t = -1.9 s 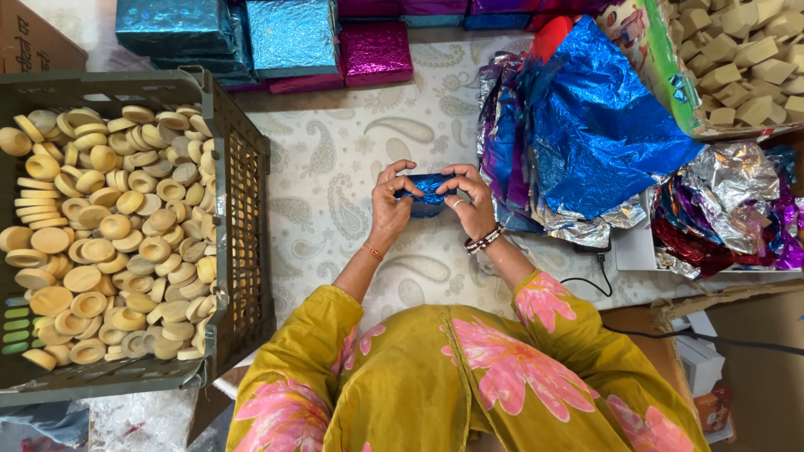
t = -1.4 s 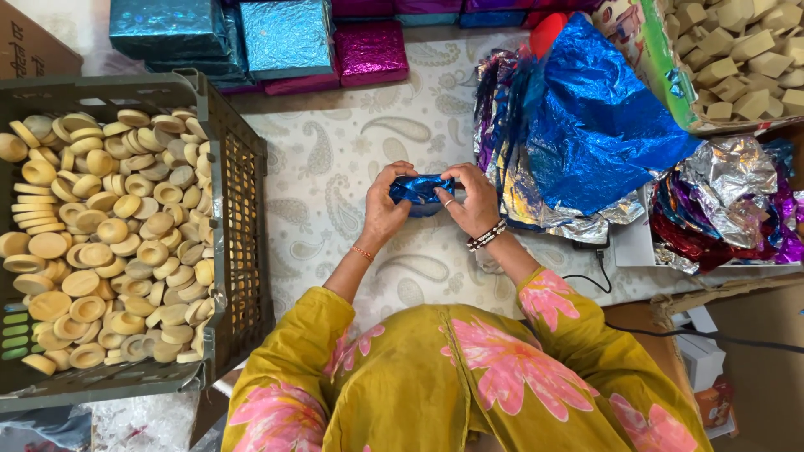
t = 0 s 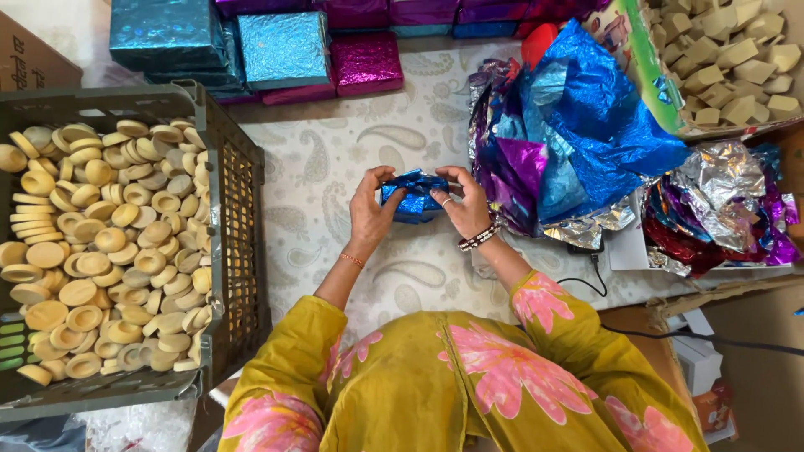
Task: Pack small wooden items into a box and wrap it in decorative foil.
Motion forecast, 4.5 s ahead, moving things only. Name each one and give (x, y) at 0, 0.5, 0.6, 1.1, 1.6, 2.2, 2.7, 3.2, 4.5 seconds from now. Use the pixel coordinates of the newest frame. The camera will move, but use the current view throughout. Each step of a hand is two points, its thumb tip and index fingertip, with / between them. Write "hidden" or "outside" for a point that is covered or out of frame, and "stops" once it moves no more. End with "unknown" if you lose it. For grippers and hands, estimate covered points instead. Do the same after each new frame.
left hand: (404, 192)/(392, 174) (408, 197)/(401, 185) (408, 195)/(401, 184) (406, 195)/(410, 188) (399, 199)/(411, 194) (410, 195)/(412, 177) (407, 192)/(411, 183) (402, 198)/(408, 193) (397, 215)/(408, 198)
right hand: (433, 190)/(438, 169) (434, 190)/(438, 175) (434, 190)/(438, 178) (443, 194)/(441, 189) (435, 201)/(440, 194) (436, 193)/(433, 183) (441, 196)/(434, 188) (441, 196)/(433, 192) (437, 211)/(437, 198)

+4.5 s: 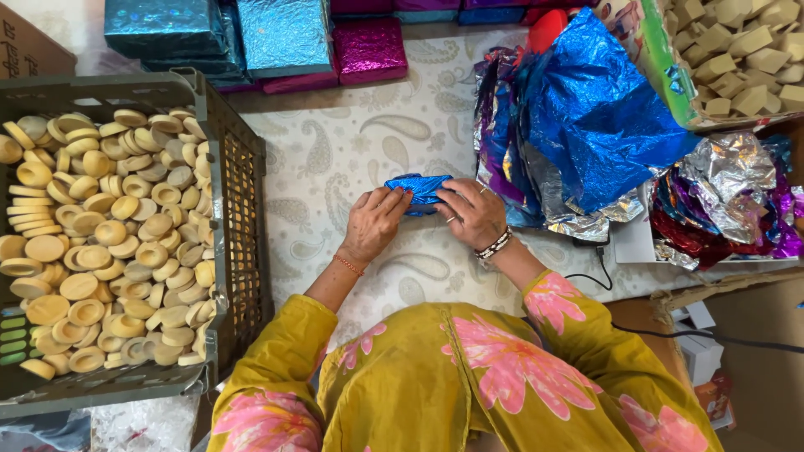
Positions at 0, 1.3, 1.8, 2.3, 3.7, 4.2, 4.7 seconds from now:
right hand: (438, 207)/(439, 194) (492, 165)/(492, 154) (427, 208)/(424, 188) (467, 189)/(464, 170) (504, 132)/(515, 116) (572, 105)/(574, 111) (590, 56)/(590, 60)

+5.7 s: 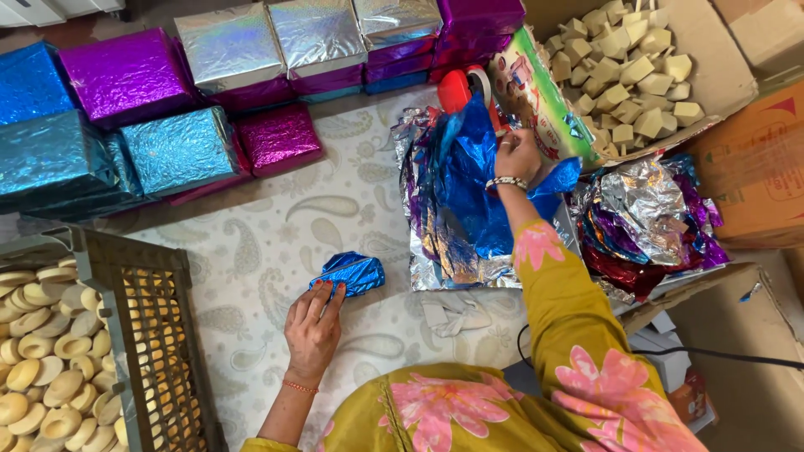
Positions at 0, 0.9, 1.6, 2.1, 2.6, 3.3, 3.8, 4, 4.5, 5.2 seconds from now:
small box wrapped in blue foil: (349, 274) (351, 275) (350, 275) (350, 276) (345, 277) (333, 285) stops
right hand: (506, 133)/(511, 133) (504, 126)/(503, 124) (510, 130)/(508, 129) (507, 140)/(511, 135) (532, 139)/(543, 140) (360, 276)/(375, 269) (358, 284)/(373, 278) (358, 285)/(373, 279) (357, 288)/(375, 276) (365, 283)/(382, 277)

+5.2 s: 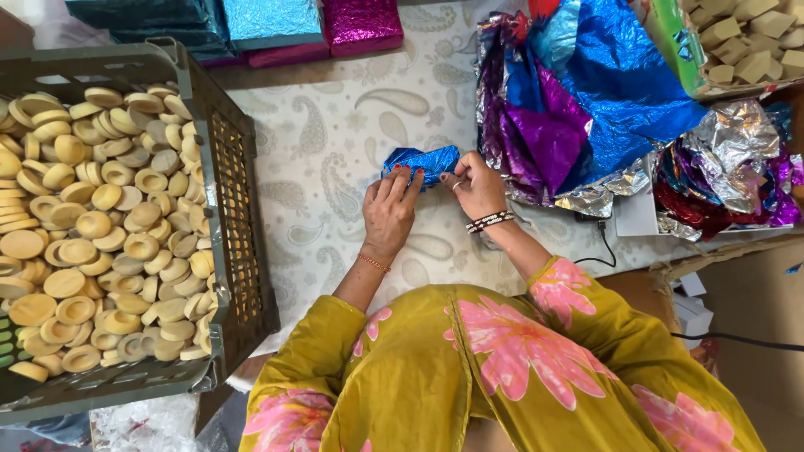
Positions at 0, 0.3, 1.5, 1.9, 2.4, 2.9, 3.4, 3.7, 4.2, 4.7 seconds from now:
small box wrapped in blue foil: (421, 167) (424, 167) (426, 168) (424, 165) (431, 162) stops
large blue foil sheet: (622, 85) (622, 85) (622, 85) (622, 85) (623, 72) (576, 102) (600, 80) stops
left hand: (409, 190)/(419, 169) (409, 189)/(419, 169) (413, 188)/(406, 160) (412, 186)/(410, 171) stops
right hand: (442, 177)/(461, 173) (453, 183)/(468, 180) (450, 189)/(432, 175) (450, 185)/(437, 173) (622, 51)/(667, 20) (581, 72)/(568, 89) (601, 43)/(602, 44) (600, 49)/(596, 47) (607, 49)/(608, 48) (601, 64)/(601, 55)

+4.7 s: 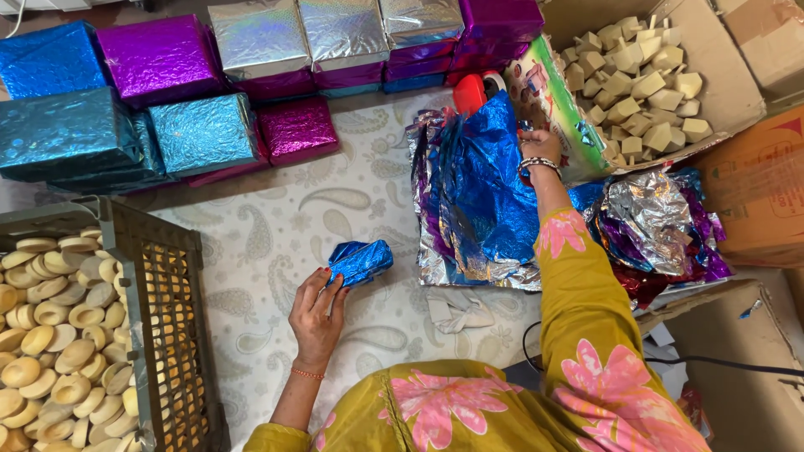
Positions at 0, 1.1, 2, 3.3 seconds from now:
small box wrapped in blue foil: (359, 262) (351, 272) (343, 266) (344, 270)
left hand: (344, 288)/(339, 277) (335, 300)/(336, 283) (341, 303)/(334, 291) (345, 311)/(341, 302)
right hand: (519, 143)/(518, 135) (531, 141)/(534, 137) (354, 275)/(362, 270) (358, 287)/(372, 279)

